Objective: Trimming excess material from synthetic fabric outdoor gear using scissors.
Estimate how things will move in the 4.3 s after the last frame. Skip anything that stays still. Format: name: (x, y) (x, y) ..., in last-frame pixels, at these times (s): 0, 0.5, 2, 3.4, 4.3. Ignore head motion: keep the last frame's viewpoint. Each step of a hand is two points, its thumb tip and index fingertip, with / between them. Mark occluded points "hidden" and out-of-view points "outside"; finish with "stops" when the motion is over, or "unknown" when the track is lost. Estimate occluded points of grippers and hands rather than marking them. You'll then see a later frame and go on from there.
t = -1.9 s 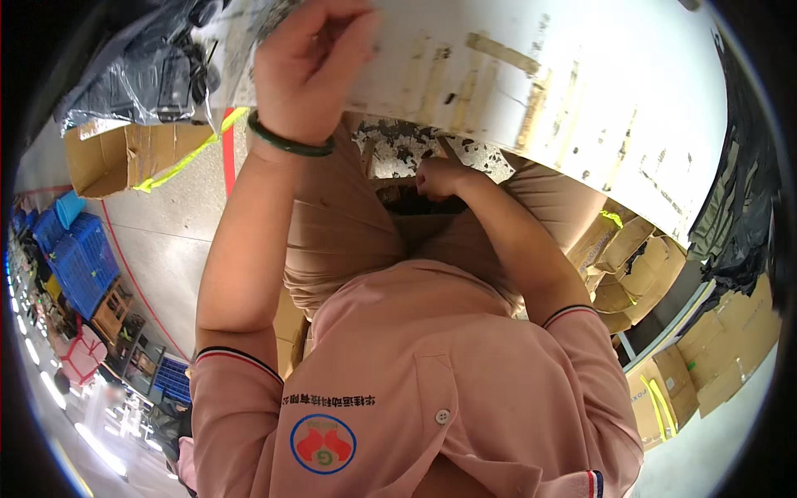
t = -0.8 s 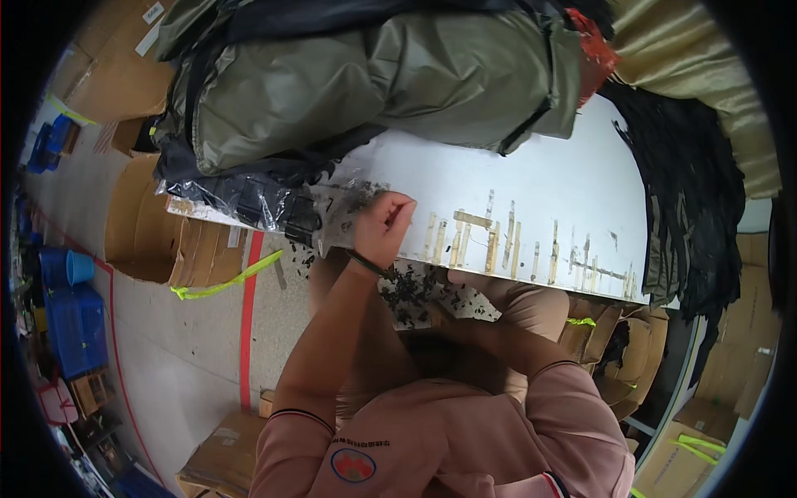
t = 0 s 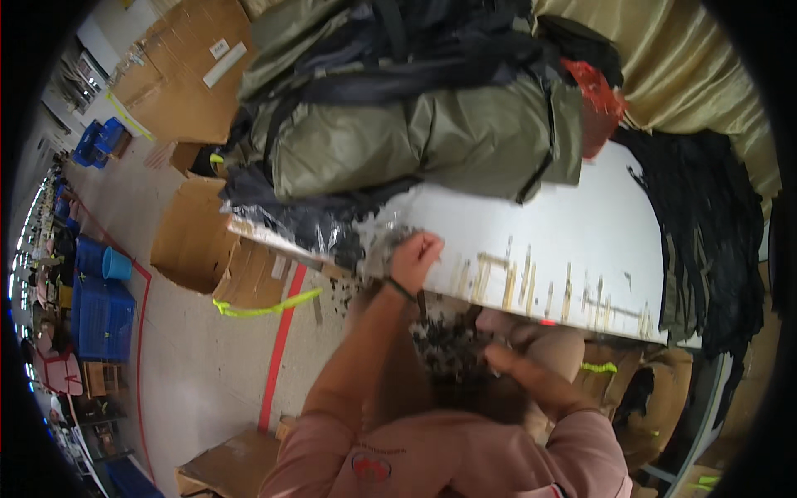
black scissors with neon-wrapped handle: hidden (498, 265) (564, 122) (520, 198) (585, 228)
bundle of olive and black fabric pieces: (411, 106) (411, 106) (402, 90) (402, 92) (410, 100)
left hand: (439, 247)/(439, 247) (500, 298)/(504, 245) (457, 93)/(455, 60) (365, 189)/(348, 148) (371, 194)/(340, 149)
right hand: (479, 357)/(475, 352) (513, 279)/(522, 257) (542, 120)/(548, 107) (493, 196)/(507, 183) (559, 238)/(569, 238)

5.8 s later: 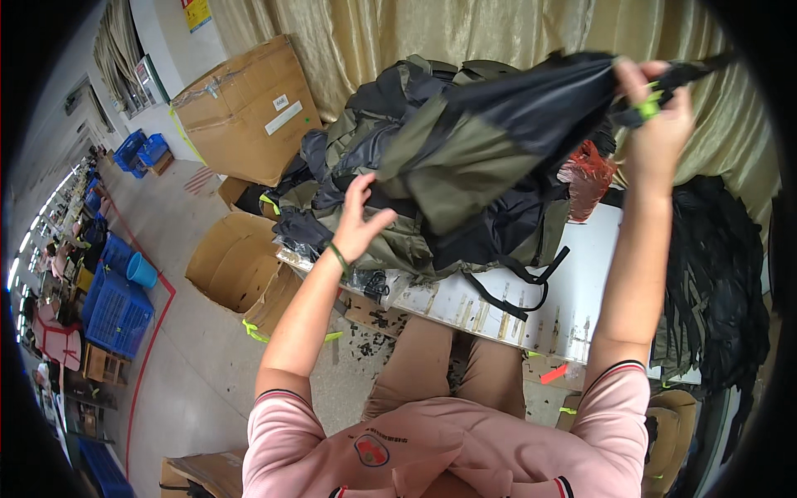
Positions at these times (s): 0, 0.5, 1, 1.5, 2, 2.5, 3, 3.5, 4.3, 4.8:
black scissors with neon-wrapped handle: (673, 82) hidden (600, 224) (538, 353) (490, 355) (540, 380) (590, 377) (534, 386) (587, 375) (547, 376)
olive and black fabric panel: (498, 143) (657, 277) (468, 332) (428, 350) (426, 361) (433, 369) (465, 370) (453, 379) (480, 383) (469, 380)
left hand: (393, 217)/(374, 177) (430, 221)/(426, 198) (359, 294)/(364, 285) (346, 318)/(337, 297) (376, 326)/(372, 321) (358, 312)/(346, 319) (426, 307)/(411, 309) (392, 362)/(388, 351) (410, 348)/(411, 341) (406, 364)/(407, 354)

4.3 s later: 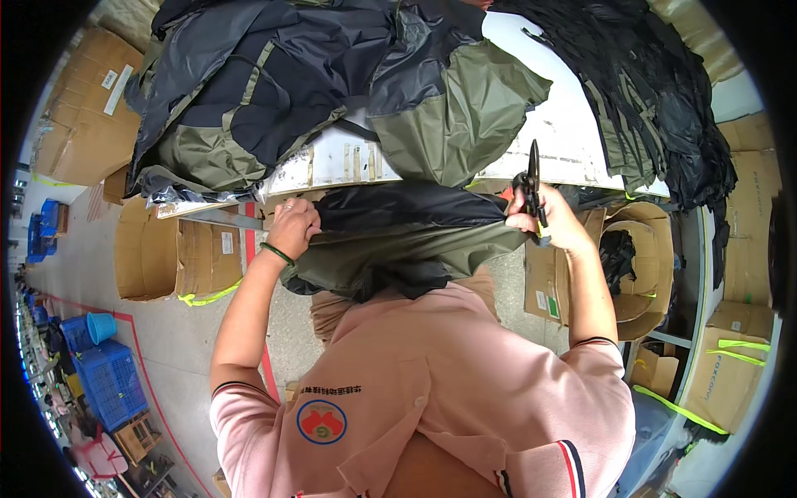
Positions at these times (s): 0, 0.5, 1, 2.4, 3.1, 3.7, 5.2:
black scissors with neon-wrapped handle: (533, 189) (483, 202) (463, 192) (366, 214) (367, 217) (467, 252) (478, 251)
olive and black fabric panel: (405, 237) (394, 238) (361, 244) (339, 263) (343, 265) (367, 232) (359, 231)
left hand: (317, 231)/(314, 224) (322, 250)/(318, 239) (289, 230)/(277, 226) (309, 249)/(308, 232) (314, 251)/(314, 234) (355, 283)/(356, 266) (420, 265)/(421, 260)
right hand: (508, 224)/(520, 208) (487, 223)/(478, 200) (456, 211)/(454, 194) (388, 242)/(395, 199) (391, 241)/(406, 204) (456, 274)/(464, 253) (495, 279)/(511, 243)

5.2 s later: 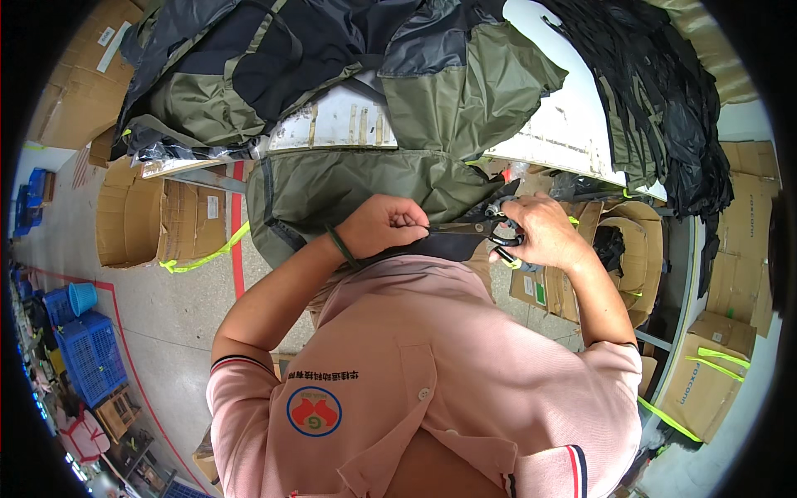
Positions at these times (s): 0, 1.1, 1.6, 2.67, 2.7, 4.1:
black scissors with neon-wrapped handle: (483, 228) (481, 211) (466, 201) (519, 76) (518, 72) (443, 101)
olive and black fabric panel: (361, 197) (346, 215) (314, 227) (162, 217) (161, 220) (178, 252)
olive and black fabric panel: (463, 85) (463, 85) (463, 85) (477, 104) (474, 104) (403, 155)
left hand: (423, 237)/(424, 232) (290, 229)/(281, 214) (243, 224)/(255, 213) (184, 232)/(176, 230) (183, 233)/(178, 232) (328, 190)/(324, 168)
right hand: (499, 258)/(518, 223) (470, 231)/(477, 219) (460, 225)/(466, 212) (485, 85)/(508, 87) (484, 78)/(509, 80) (460, 116)/(462, 103)

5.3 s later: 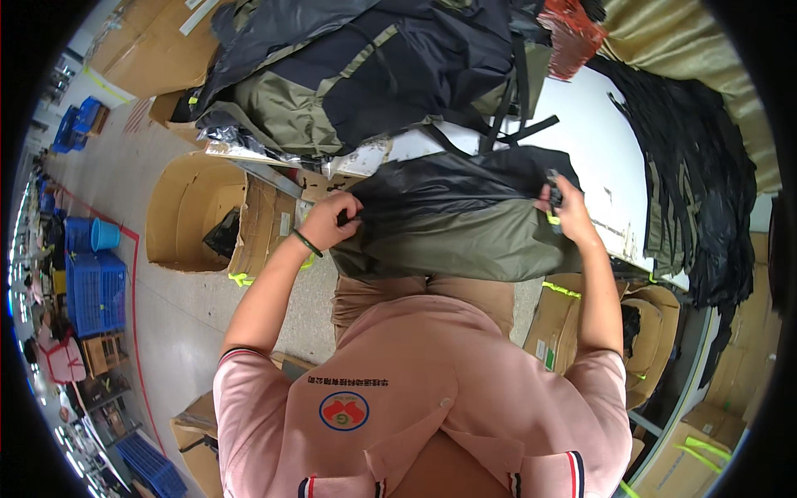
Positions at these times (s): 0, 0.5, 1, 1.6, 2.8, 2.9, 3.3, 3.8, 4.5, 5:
black scissors with neon-wrapped handle: (553, 194) (561, 190) (458, 209) (458, 214) (500, 294) (489, 292) (514, 275) (519, 293) stops
olive and black fabric panel: (458, 218) (463, 232) (459, 242) (463, 239) (450, 217) (451, 220) (448, 223) (440, 237) stops
left hand: (360, 227)/(351, 219) (381, 221)/(388, 205) (400, 227)/(405, 214) (401, 228)/(406, 217) (370, 264)/(375, 239) (376, 257)/(380, 234) (467, 300)/(473, 288) (475, 300)/(476, 293) stops
right hand: (540, 203)/(547, 192) (551, 207)/(559, 198) (476, 239)/(493, 202) (470, 246)/(491, 215) (494, 308)/(500, 291) (491, 300)/(496, 287) (493, 299)/(503, 289) (539, 313)/(552, 289) stops

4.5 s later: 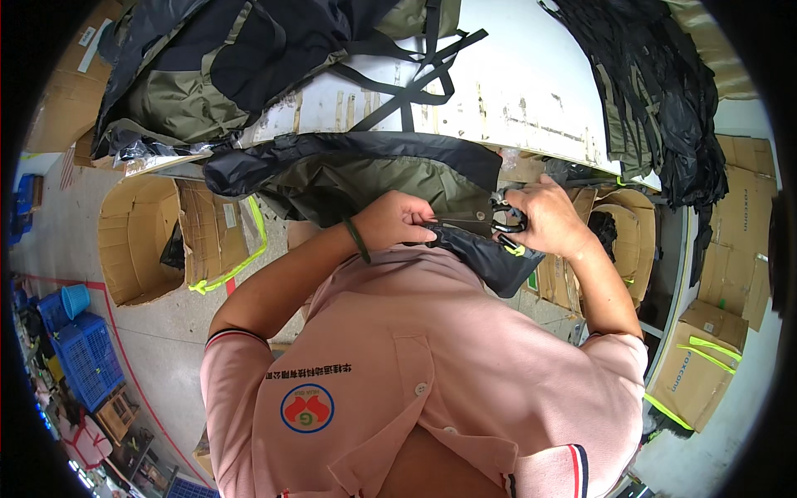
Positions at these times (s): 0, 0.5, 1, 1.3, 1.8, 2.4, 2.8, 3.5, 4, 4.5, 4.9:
black scissors with neon-wrapped handle: (483, 218) (479, 220) (476, 221) (494, 213) (523, 192) (574, 141) (477, 163) (503, 135) (541, 120) (519, 202) (569, 198)
olive and black fabric panel: (374, 182) (374, 181) (375, 182) (375, 182) (390, 181) (405, 177) (364, 203) (381, 219) (414, 185) (446, 224) (466, 160)
left hand: (432, 240)/(434, 233) (431, 242)/(435, 235) (433, 242)/(436, 237) (437, 239)/(438, 234) (316, 214)/(307, 191) (291, 185)/(299, 193) (290, 170)/(301, 178) (362, 223)/(374, 202) (415, 183)/(407, 166) (487, 126)/(555, 138) (381, 68)/(383, 50)
right hand: (509, 239)/(516, 211) (508, 238)/(516, 215) (503, 234)/(509, 208) (491, 238)/(506, 213) (518, 200)/(522, 191) (561, 152)/(565, 145) (461, 194)/(469, 166) (480, 169)/(489, 155) (502, 141)/(511, 150) (473, 266)/(481, 221) (540, 214)/(552, 190)

